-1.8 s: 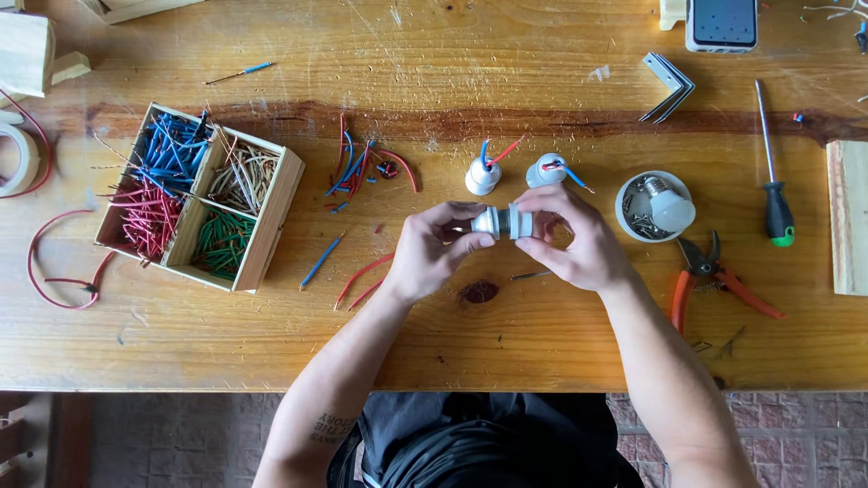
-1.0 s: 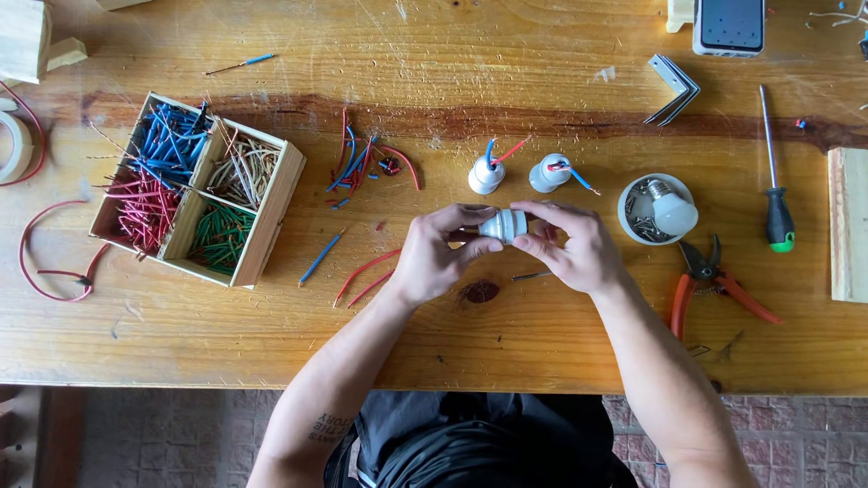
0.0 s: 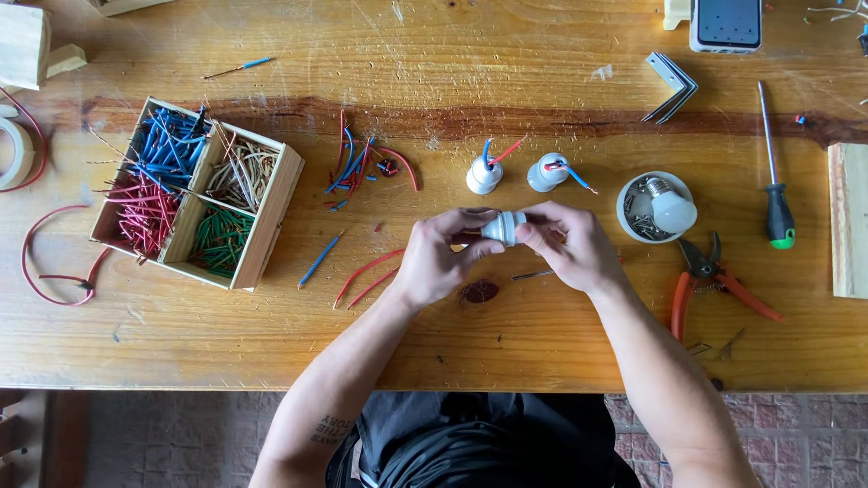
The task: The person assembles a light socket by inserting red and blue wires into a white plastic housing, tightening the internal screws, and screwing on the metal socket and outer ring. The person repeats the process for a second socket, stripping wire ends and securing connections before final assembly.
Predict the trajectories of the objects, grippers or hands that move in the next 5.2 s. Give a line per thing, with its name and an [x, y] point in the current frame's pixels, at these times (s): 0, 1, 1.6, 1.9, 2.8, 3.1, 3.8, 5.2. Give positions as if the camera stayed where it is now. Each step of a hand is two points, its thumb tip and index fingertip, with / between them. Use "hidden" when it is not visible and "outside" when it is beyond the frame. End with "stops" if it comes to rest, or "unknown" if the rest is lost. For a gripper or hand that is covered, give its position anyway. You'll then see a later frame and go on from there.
white lamp socket without wires: [498, 229] [498, 224] [502, 231] [500, 227] [502, 226] [506, 232] [502, 236] [483, 243]
white threaded socket sleeve: [517, 226] [516, 223] [518, 230] [517, 224] [521, 226] [522, 232] [519, 239] [494, 242]
left hand: [501, 248]/[493, 220] [501, 246]/[491, 221] [505, 247]/[494, 224] [501, 244]/[490, 222] [502, 244]/[494, 221] [508, 250]/[500, 224] [507, 253]/[499, 226] [461, 211]/[460, 253]
right hand: [515, 228]/[515, 217] [521, 232]/[513, 201] [521, 220]/[516, 232] [515, 231]/[513, 214] [522, 231]/[511, 211] [531, 212]/[534, 251] [525, 223]/[520, 253] [494, 238]/[485, 237]

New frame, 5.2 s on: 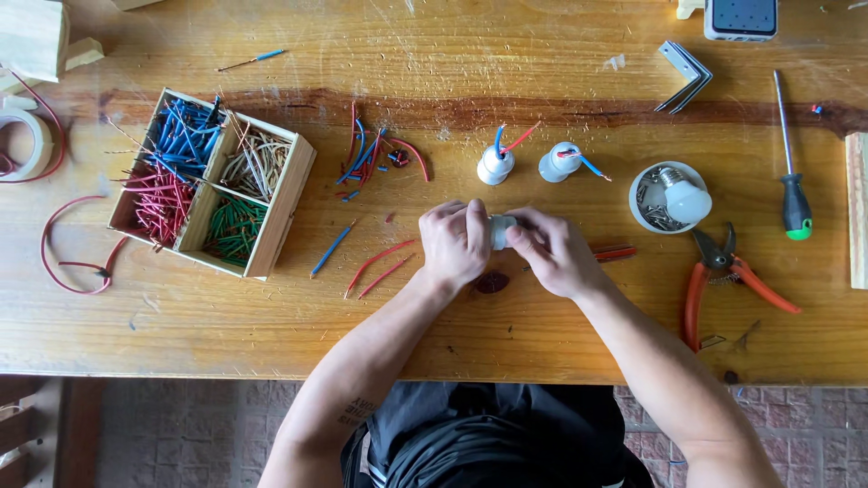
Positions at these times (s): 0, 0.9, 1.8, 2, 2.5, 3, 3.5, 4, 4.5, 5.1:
white lamp socket without wires: [495, 232] [492, 237] [480, 200] [480, 201] [490, 209] [490, 209] [494, 210] [499, 217] [498, 213] [496, 210]
white threaded socket sleeve: [506, 232] [503, 237] [496, 201] [496, 203] [502, 210] [504, 210] [507, 212] [513, 217] [510, 213] hidden
white flanged socket ring: hidden hidden [473, 246] [482, 246] [533, 214] [524, 213] [525, 213] [529, 219] [526, 214] [524, 211]
left hand: [474, 200]/[472, 243] [468, 202]/[467, 247] [485, 216]/[474, 180] [485, 214]/[475, 181] [498, 218]/[488, 191] [494, 215]/[486, 195] [501, 228]/[488, 194] [508, 239]/[496, 198] [504, 235]/[490, 194] [503, 227]/[492, 185]
right hand: [506, 227]/[497, 227] [502, 246]/[497, 230] [477, 253]/[478, 240] [487, 258]/[480, 235] [522, 231]/[535, 195] [520, 230]/[527, 191] [520, 229]/[521, 190] [540, 209]/[526, 196] [528, 230]/[519, 196] [524, 229]/[524, 180]

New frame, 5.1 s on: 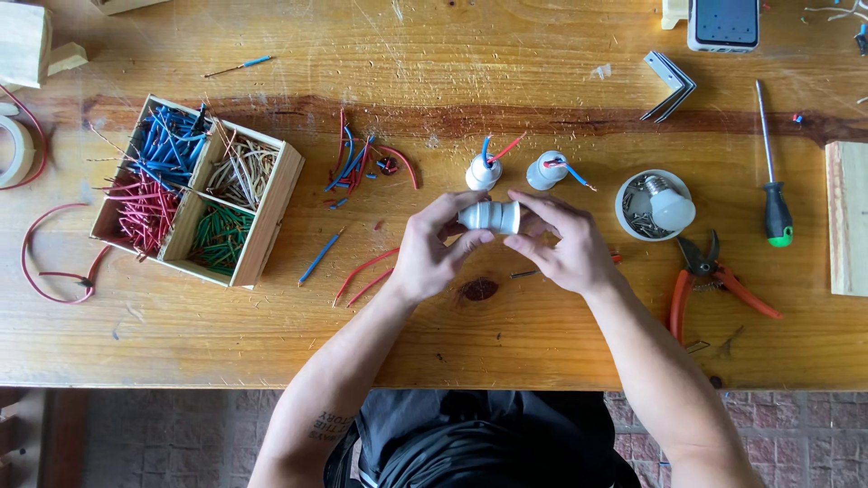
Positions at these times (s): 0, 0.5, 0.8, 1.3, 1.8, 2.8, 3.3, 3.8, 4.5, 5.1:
white lamp socket without wires: [484, 217] [483, 214] [485, 217] [486, 222] [495, 229] [487, 223] [490, 232] [442, 179] [429, 160] [429, 160]
white domed socket cap: [483, 169] [483, 169] [483, 169] [483, 169] [483, 169] [483, 169] [483, 169] [483, 169] [488, 165] [483, 210]
metal socket core with red and blue wires: [488, 160] [488, 160] [488, 160] [488, 160] [488, 160] [488, 160] [488, 160] [488, 160] [487, 151] [468, 201]
left hand: [490, 234]/[480, 192] [488, 235]/[480, 194] [493, 240]/[483, 199] [495, 242]/[485, 203] [503, 250]/[498, 207] [491, 245]/[486, 204] [497, 254]/[491, 212] [447, 195]/[438, 149] [500, 180]/[475, 134] [491, 219]/[483, 198]
right hand: [511, 235]/[511, 187] [508, 243]/[513, 185] [516, 235]/[509, 200] [509, 238]/[505, 198] [516, 229]/[508, 219] [506, 246]/[513, 188] [501, 253]/[507, 214] [507, 237]/[507, 209] [508, 237]/[509, 220] [509, 225]/[494, 210]

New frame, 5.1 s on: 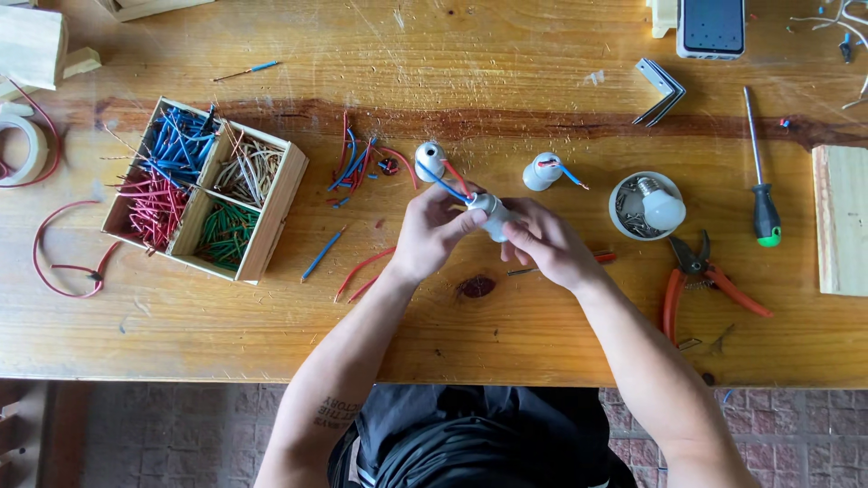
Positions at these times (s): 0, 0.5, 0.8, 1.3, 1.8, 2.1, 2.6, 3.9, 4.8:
white domed socket cap: [483, 209] [495, 206] [482, 217] [482, 217] [478, 215] [475, 216] [471, 212] [476, 214] [460, 201]
metal socket core with red and blue wires: [468, 199] [480, 196] [466, 210] [466, 212] [462, 211] [459, 210] [455, 208] [459, 208] [449, 197]
white flanged socket ring: [503, 228] [518, 227] [509, 232] [512, 225] [510, 224] [507, 225] [505, 222] [510, 225] [485, 258]
white threaded socket sleeve: [494, 218] [507, 217] [496, 225] [498, 221] [495, 220] [492, 221] [488, 218] [493, 220] [479, 206]
left hand: [490, 217]/[483, 197] [495, 224]/[495, 193] [506, 239]/[505, 201] [503, 231]/[497, 206] [497, 221]/[485, 200] [495, 230]/[485, 202] [490, 219]/[481, 199] [496, 220]/[483, 208] [461, 196]/[478, 190]
right hand: [508, 223]/[493, 209] [538, 194]/[482, 235] [522, 202]/[498, 263] [505, 226]/[498, 224] [494, 239]/[505, 202] [520, 224]/[498, 214] [521, 220]/[495, 214] [499, 239]/[506, 197] [490, 268]/[492, 258]

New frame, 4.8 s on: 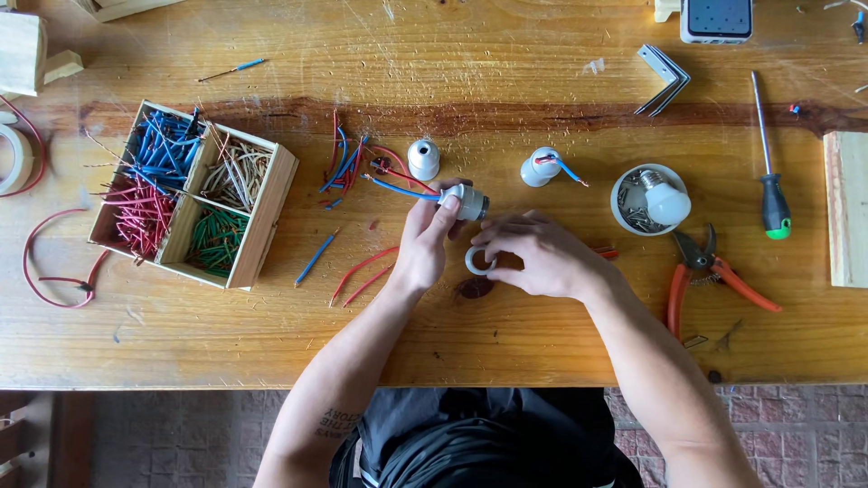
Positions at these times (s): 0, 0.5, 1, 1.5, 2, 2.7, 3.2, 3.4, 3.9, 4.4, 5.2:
white domed socket cap: [453, 201] [484, 221] [474, 236] [474, 229] [475, 226] [475, 225] [477, 224] [477, 222] [465, 214] [467, 216] [494, 211]
metal socket core with red and blue wires: [441, 198] [469, 218] [447, 231] [447, 227] [447, 223] [449, 223] [451, 223] [450, 217] [485, 217] [486, 217] [517, 218]
white threaded socket sleeve: [473, 206] [503, 224] [488, 240] [488, 230] [490, 227] [492, 227] [493, 225] [493, 225] [504, 226] [497, 243] [497, 246]
left hand: [454, 196]/[472, 189] [482, 218]/[498, 198] [473, 211]/[467, 254] [469, 202]/[478, 248] [463, 198]/[476, 242] [466, 200]/[476, 245] [466, 198]/[474, 240] [469, 197]/[473, 244] [454, 188]/[459, 233] [459, 191]/[456, 230] [506, 235]/[495, 196]
right hand: [486, 269]/[488, 259] [506, 225]/[494, 224] [490, 235]/[481, 252] [500, 226]/[480, 222] [487, 243]/[496, 211] [484, 246]/[494, 207] [494, 241]/[492, 202] [483, 238]/[489, 202] [496, 244]/[506, 207] [498, 259]/[491, 214] [501, 229]/[505, 209]

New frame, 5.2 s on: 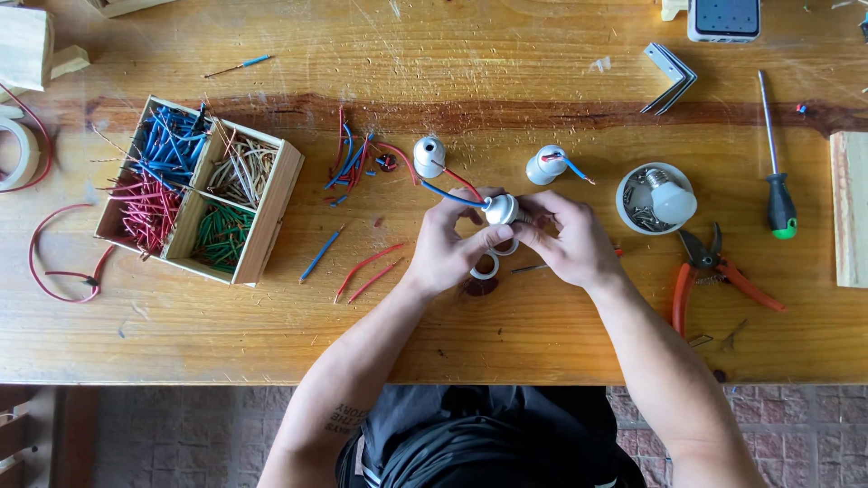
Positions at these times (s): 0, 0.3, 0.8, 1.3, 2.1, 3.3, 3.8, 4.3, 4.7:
white domed socket cap: [500, 209] [499, 209] [469, 185] [425, 161] [476, 197] stops
metal socket core with red and blue wires: [523, 216] [522, 214] [507, 215] [517, 228] [499, 225] [483, 231] [482, 230] [489, 231] [490, 232]
white threaded socket sleeve: [505, 244] [505, 244] [505, 244] [505, 244] [509, 244] [547, 207] stops
small red-handled screwdriver: [538, 266] [538, 266] [538, 266] [538, 266] [538, 266] [567, 242] [556, 237] [561, 241] [563, 239]
left hand: [512, 233]/[502, 194] [513, 231]/[495, 194] [483, 199]/[470, 169] [436, 175]/[415, 141] [496, 235]/[493, 215] [483, 239]/[485, 225] [484, 237]/[486, 223] [491, 238]/[492, 226] [493, 240]/[494, 228]
right hand: [507, 227]/[511, 207] [508, 228]/[513, 203] [512, 218]/[507, 210] [516, 245]/[510, 225] [502, 236]/[508, 208] [577, 247]/[570, 234] [566, 244]/[559, 233] [574, 245]/[568, 238] [576, 242]/[569, 238]

